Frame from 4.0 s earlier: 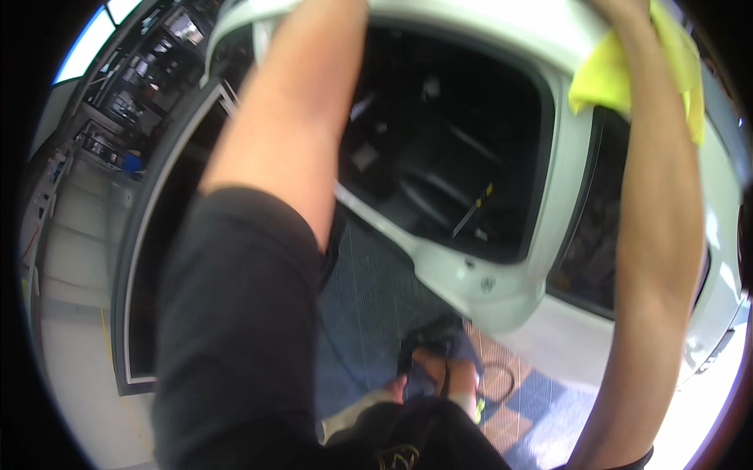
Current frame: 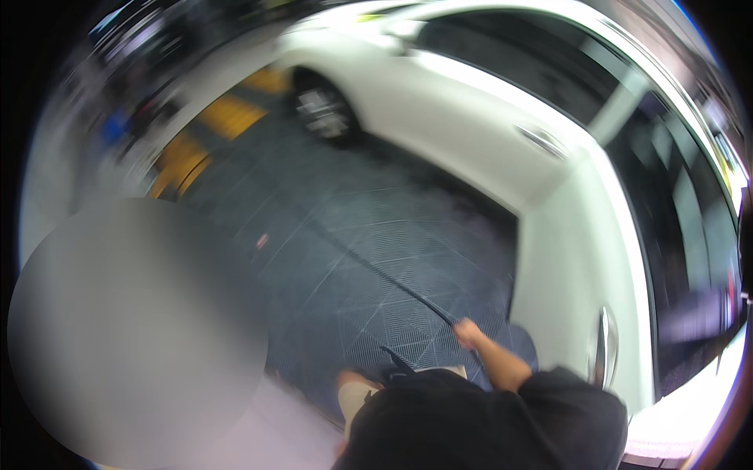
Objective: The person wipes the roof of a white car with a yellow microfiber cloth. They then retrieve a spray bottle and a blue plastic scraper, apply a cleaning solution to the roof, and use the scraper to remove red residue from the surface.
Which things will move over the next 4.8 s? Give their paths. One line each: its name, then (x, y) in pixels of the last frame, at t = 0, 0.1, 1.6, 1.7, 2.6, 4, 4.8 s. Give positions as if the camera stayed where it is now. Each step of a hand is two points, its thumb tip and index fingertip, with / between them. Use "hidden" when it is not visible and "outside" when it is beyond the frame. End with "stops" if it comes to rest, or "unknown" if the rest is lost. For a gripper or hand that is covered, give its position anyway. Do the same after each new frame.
black hose: (382, 275) (369, 255) (190, 85) (190, 85) hidden hidden hidden
left hand: (339, 429)/(345, 431) (315, 410)/(320, 413) (187, 138)/(189, 138) (185, 105)/(187, 105) (236, 66)/(237, 68) (363, 2)/(363, 4) (419, 16)/(418, 18)
right hand: (453, 330)/(455, 336) (431, 303)/(433, 308) (251, 74)/(251, 77) (253, 78)/(252, 81) (285, 56)/(285, 59) (342, 29)/(341, 30) (427, 25)/(425, 27)

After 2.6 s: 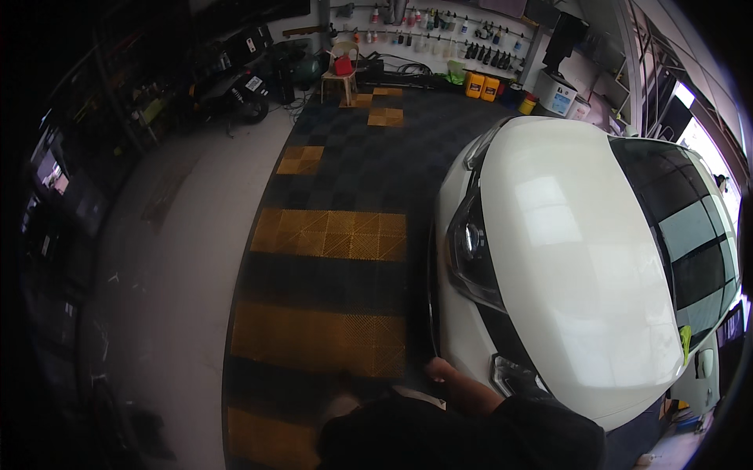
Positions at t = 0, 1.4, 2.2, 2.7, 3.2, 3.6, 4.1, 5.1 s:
left hand: (315, 448)/(321, 449) (342, 97)/(343, 99) (432, 104)/(430, 107) (504, 102)/(504, 104) (516, 112)/(514, 112) (561, 122)/(560, 123) (573, 135)/(572, 136) (626, 146)/(625, 147)
right hand: (424, 371)/(429, 376) (403, 201)/(402, 205) (484, 134)/(482, 139) (510, 151)/(508, 150) (570, 146)/(569, 148) (564, 157)/(563, 158) (613, 167)/(612, 168) (631, 180)/(630, 181)

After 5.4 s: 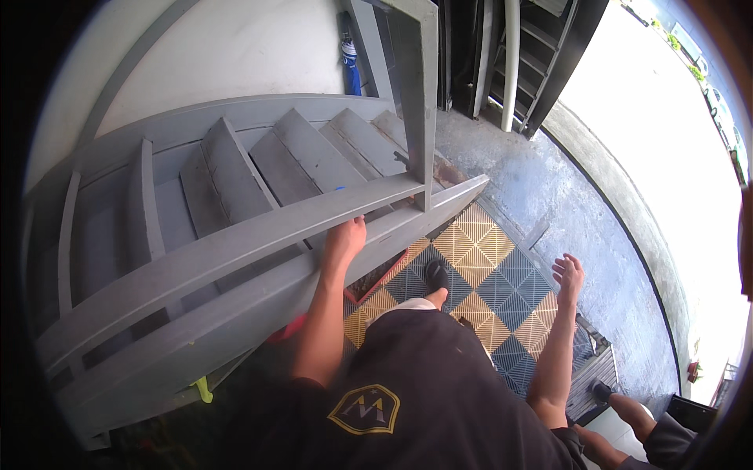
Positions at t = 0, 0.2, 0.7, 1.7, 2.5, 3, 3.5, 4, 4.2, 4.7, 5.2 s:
blue plastic scraper: (340, 189) (360, 184) (338, 209) (418, 286) (388, 446) (431, 469) outside outside outside outside outside
spray bottle of pink liquid: (416, 177) (416, 177) (415, 184) (487, 180) (428, 272) (289, 374) (266, 408) (230, 431) (217, 440) (207, 461) (197, 466)
left hand: (360, 213)/(361, 209) (358, 174)/(350, 183) (348, 203)/(336, 212) (431, 286)/(426, 285) (394, 445)/(391, 443) (431, 464)/(431, 463) outside outside outside outside outside
right hand: (568, 259)/(564, 254) (484, 187)/(482, 185) (400, 180)/(404, 174) (481, 174)/(485, 176) (399, 285)/(416, 284) (267, 386)/(279, 381) (250, 424)/(256, 422) (223, 447)/(226, 443) (208, 452)/(210, 448) (198, 468)/(200, 467) outside

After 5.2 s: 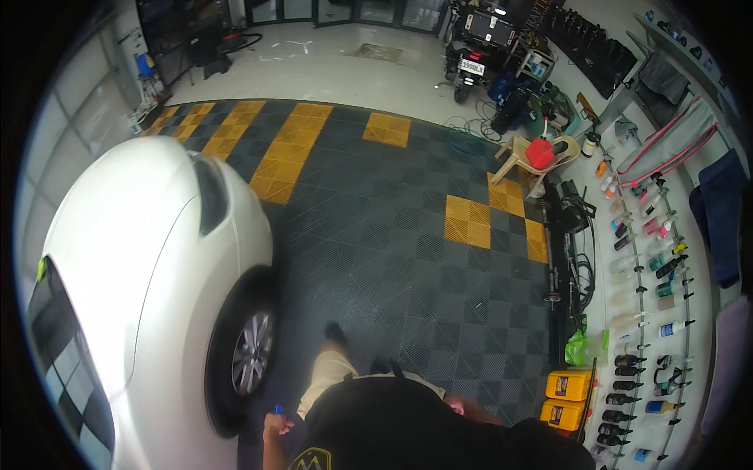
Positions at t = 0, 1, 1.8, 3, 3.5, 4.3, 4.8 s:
blue plastic scraper: (279, 411) (240, 167) (172, 118) (85, 186) (98, 216) (58, 291) (59, 319)
spray bottle of pink liquid: (453, 404) hidden hidden hidden (95, 182) (60, 247) (48, 284)
left hand: (283, 417)/(288, 423) (240, 170)/(242, 176) (174, 117)/(175, 120) (86, 183)/(87, 184) (98, 211)/(100, 211) (58, 288)/(60, 289) (59, 319)/(59, 317)
right hand: (439, 403)/(443, 410) (345, 149)/(348, 154) (244, 92)/(248, 94) (126, 144)/(129, 144) (95, 178)/(97, 177) (60, 240)/(61, 239) (47, 280)/(48, 280)

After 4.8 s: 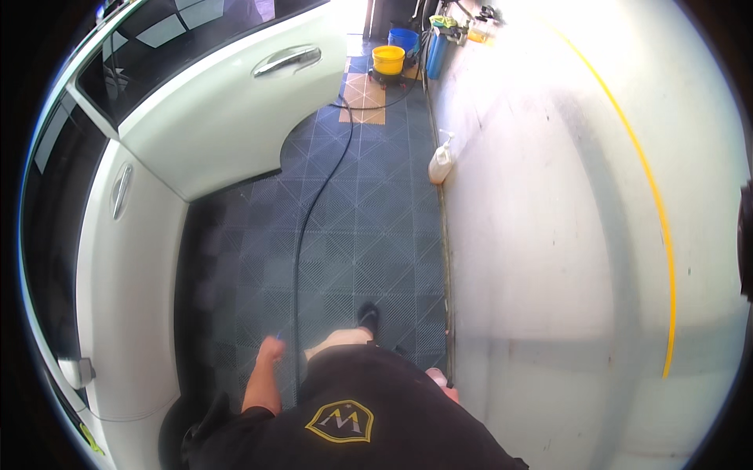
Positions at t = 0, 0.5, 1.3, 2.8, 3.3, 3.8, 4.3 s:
blue plastic scraper: (281, 345) (431, 138) (364, 34) outside outside outside hidden
spray bottle of pink liquid: (438, 378) (443, 169) (378, 35) outside outside outside outside
left hand: (281, 347)/(279, 352) (436, 140)/(434, 146) (375, 29)/(373, 32) outside outside outside unknown
right hand: (440, 388)/(439, 390) (452, 170)/(453, 170) (381, 36)/(377, 34) outside outside outside unknown

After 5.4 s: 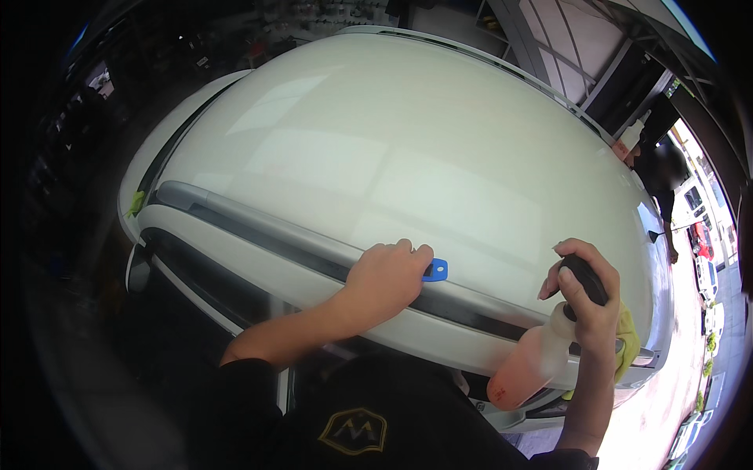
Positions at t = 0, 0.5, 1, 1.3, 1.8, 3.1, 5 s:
blue plastic scraper: (434, 270) (433, 298) (438, 307) (431, 307) (414, 298) (511, 191) hidden
spray bottle of pink liquid: (535, 356) (506, 305) (490, 301) (483, 305) (467, 286) (541, 301) (514, 164)
left hand: (413, 278)/(412, 267) (408, 299)/(414, 285) (406, 304)/(422, 285) (407, 305)/(424, 283) (411, 295)/(420, 284) (508, 174)/(480, 169) (440, 126)/(450, 113)
right hand: (562, 275)/(557, 254) (515, 239)/(507, 225) (496, 234)/(489, 214) (488, 227)/(483, 209) (448, 180)/(438, 160) (563, 215)/(562, 189) (482, 70)/(477, 62)

